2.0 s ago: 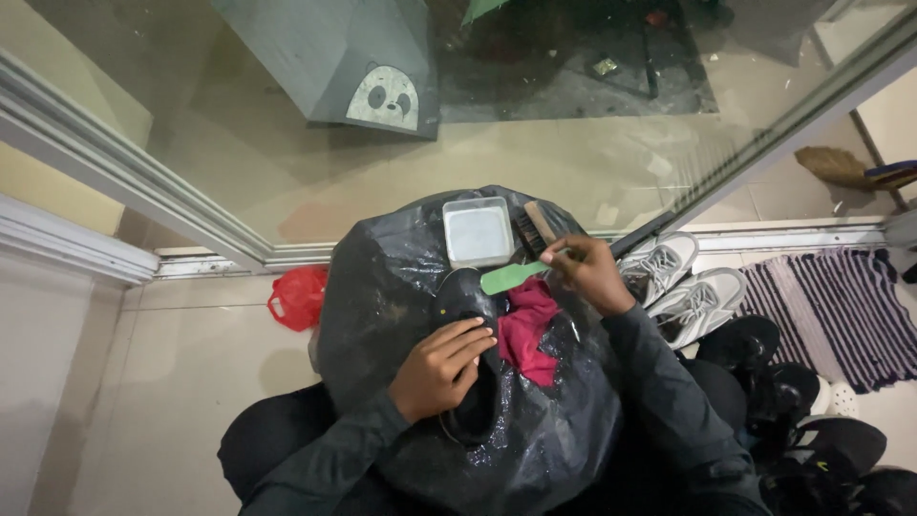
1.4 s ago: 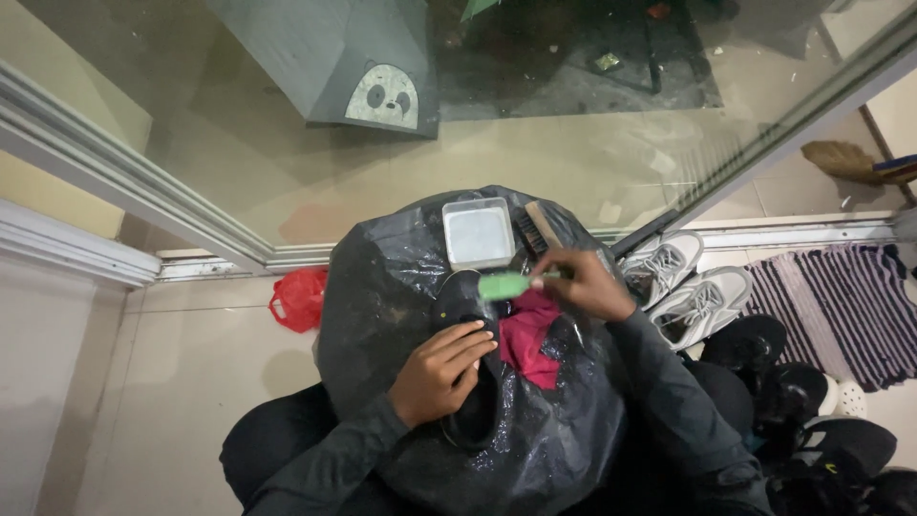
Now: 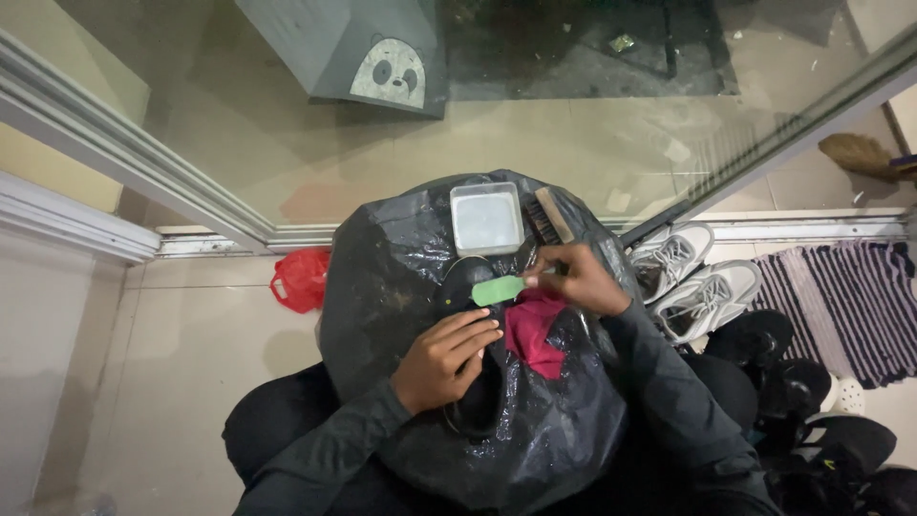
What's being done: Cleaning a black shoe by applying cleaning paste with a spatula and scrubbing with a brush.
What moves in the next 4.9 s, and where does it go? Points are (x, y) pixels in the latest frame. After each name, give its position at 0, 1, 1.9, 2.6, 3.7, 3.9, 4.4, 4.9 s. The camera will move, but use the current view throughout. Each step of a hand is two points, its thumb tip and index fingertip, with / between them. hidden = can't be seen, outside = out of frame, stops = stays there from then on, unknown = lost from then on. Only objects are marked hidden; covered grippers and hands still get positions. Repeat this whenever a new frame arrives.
green plastic scrub brush: (516, 285) (527, 277) (529, 220) (518, 225) (509, 266) (507, 258) stops
right hand: (522, 283)/(524, 279) (537, 272)/(539, 269) (557, 246)/(544, 221) (547, 244)/(531, 224) (546, 247)/(536, 246) (538, 240)/(529, 238) (536, 242)/(527, 242) (549, 238)/(538, 239)

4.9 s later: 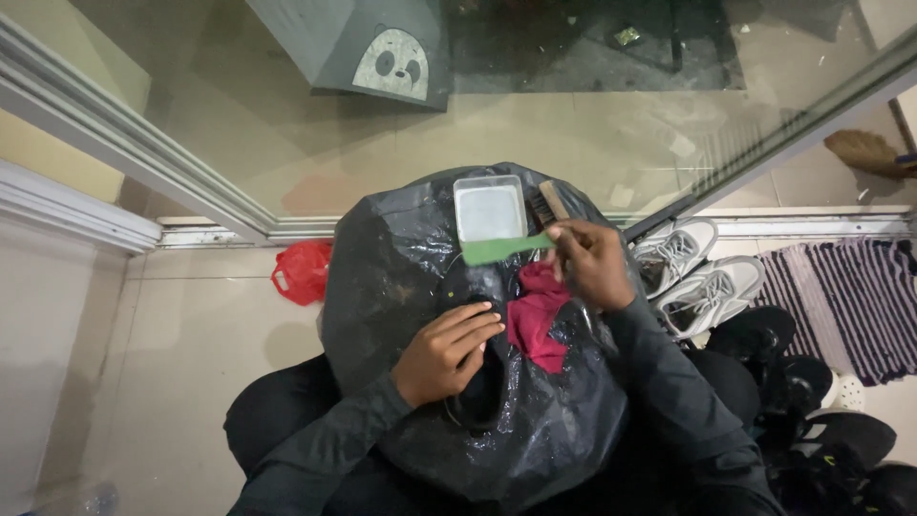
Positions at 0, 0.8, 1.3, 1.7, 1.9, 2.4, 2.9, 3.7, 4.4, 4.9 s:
green plastic scrub brush: (509, 247) (500, 273) (499, 265) (513, 243) (510, 266) (512, 272) (519, 270) (532, 251) (518, 274) (511, 275)
right hand: (553, 232)/(542, 232) (538, 250)/(532, 250) (538, 255)/(532, 264) (549, 238)/(543, 240) (549, 249)/(542, 251) (547, 254)/(539, 255) (552, 247)/(547, 250) (567, 237)/(563, 240) (557, 252)/(551, 252) (554, 260)/(542, 265)

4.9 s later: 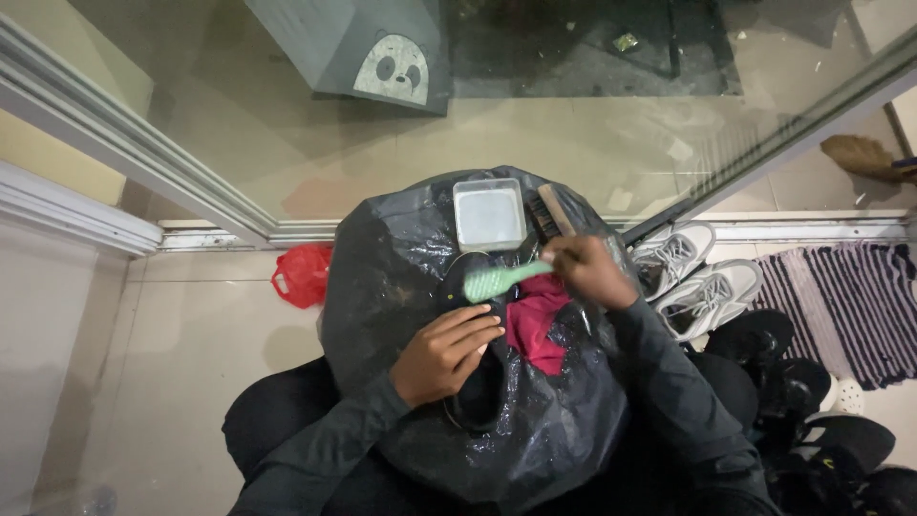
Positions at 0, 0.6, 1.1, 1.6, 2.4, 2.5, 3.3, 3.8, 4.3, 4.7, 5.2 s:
green plastic scrub brush: (510, 277) (507, 275) (500, 276) (503, 281) (507, 262) (507, 253) (500, 255) (485, 268) (484, 250) (466, 294) (518, 214)
left hand: (485, 342)/(505, 329) (500, 354)/(503, 329) stops
right hand: (552, 262)/(540, 266) (549, 262)/(538, 270) (540, 254)/(535, 264) (538, 262)/(539, 271) (545, 254)/(544, 265) (547, 245)/(546, 257) (539, 248)/(538, 261) (523, 255)/(522, 267) (525, 248)/(521, 257) (505, 280)/(504, 287) (553, 221)/(549, 230)

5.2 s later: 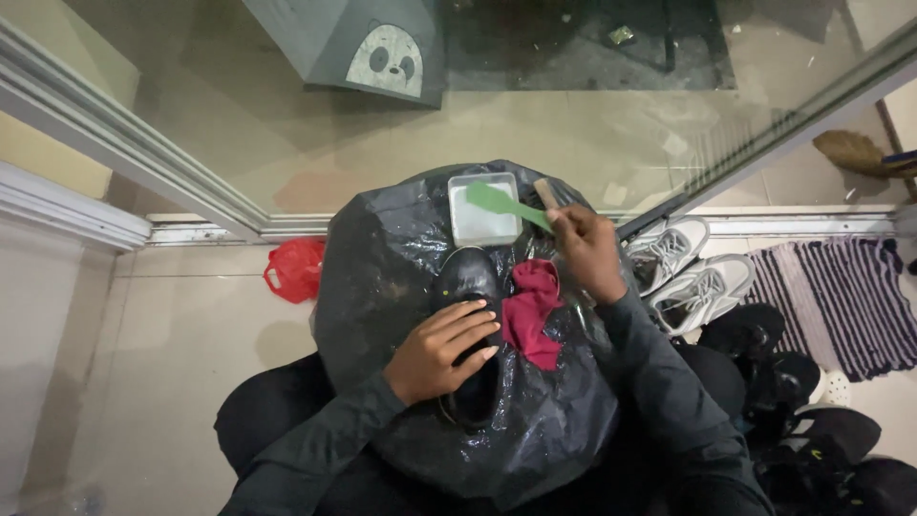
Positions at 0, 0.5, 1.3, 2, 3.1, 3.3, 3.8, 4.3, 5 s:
green plastic scrub brush: (513, 208) (507, 212) (511, 216) (513, 235) (499, 244) (477, 273) (480, 260) (497, 247) (528, 241)
right hand: (548, 215)/(545, 224) (538, 222)/(531, 226) (550, 228)/(542, 228) (558, 222)/(549, 225) (541, 232)/(538, 251) (514, 256)/(516, 269) (522, 255)/(520, 264) (540, 241)/(534, 250) (572, 225)/(566, 238)

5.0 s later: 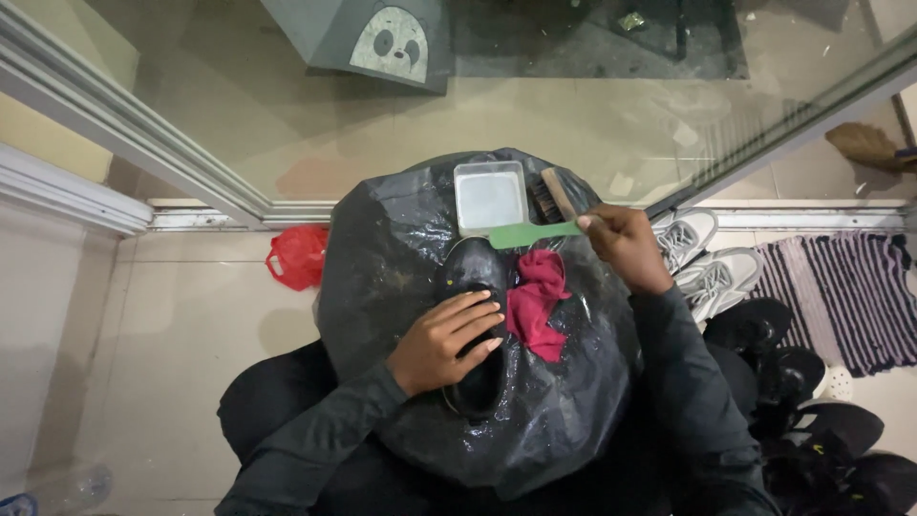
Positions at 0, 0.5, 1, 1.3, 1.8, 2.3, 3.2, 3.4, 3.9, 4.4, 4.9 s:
green plastic scrub brush: (536, 232) (544, 253) (538, 281) (537, 282) (534, 310) (536, 285) (533, 313) (533, 289) (532, 309) (527, 328) (532, 311)
right hand: (581, 217)/(575, 230) (581, 228)/(577, 232) (572, 245)/(566, 252) (571, 245)/(561, 252) (561, 269)/(546, 266) (568, 248)/(551, 251) (552, 267)/(542, 281) (559, 245)/(549, 253) (550, 268)/(538, 273) (537, 285)/(526, 295) (552, 265)/(541, 269)

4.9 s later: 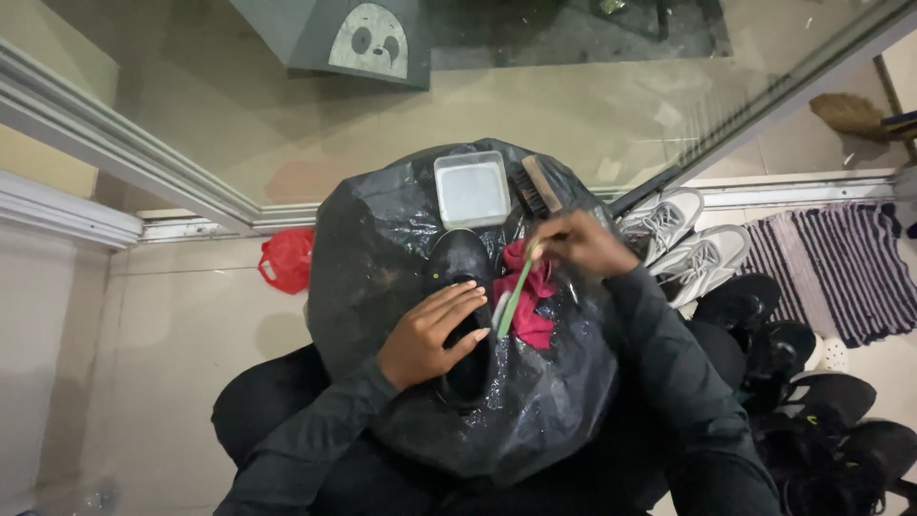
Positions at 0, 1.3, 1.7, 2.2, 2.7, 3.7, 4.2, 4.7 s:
green plastic scrub brush: (514, 298) (469, 251) (473, 241) (452, 262) (470, 233) (495, 178) (494, 188) (497, 190)
right hand: (532, 252)/(522, 256) (508, 227)/(497, 225) (516, 221)/(505, 220) (493, 244)/(483, 240) (513, 217)/(506, 217) (540, 188)/(526, 188) (531, 200)/(523, 193) (538, 202)/(530, 199)

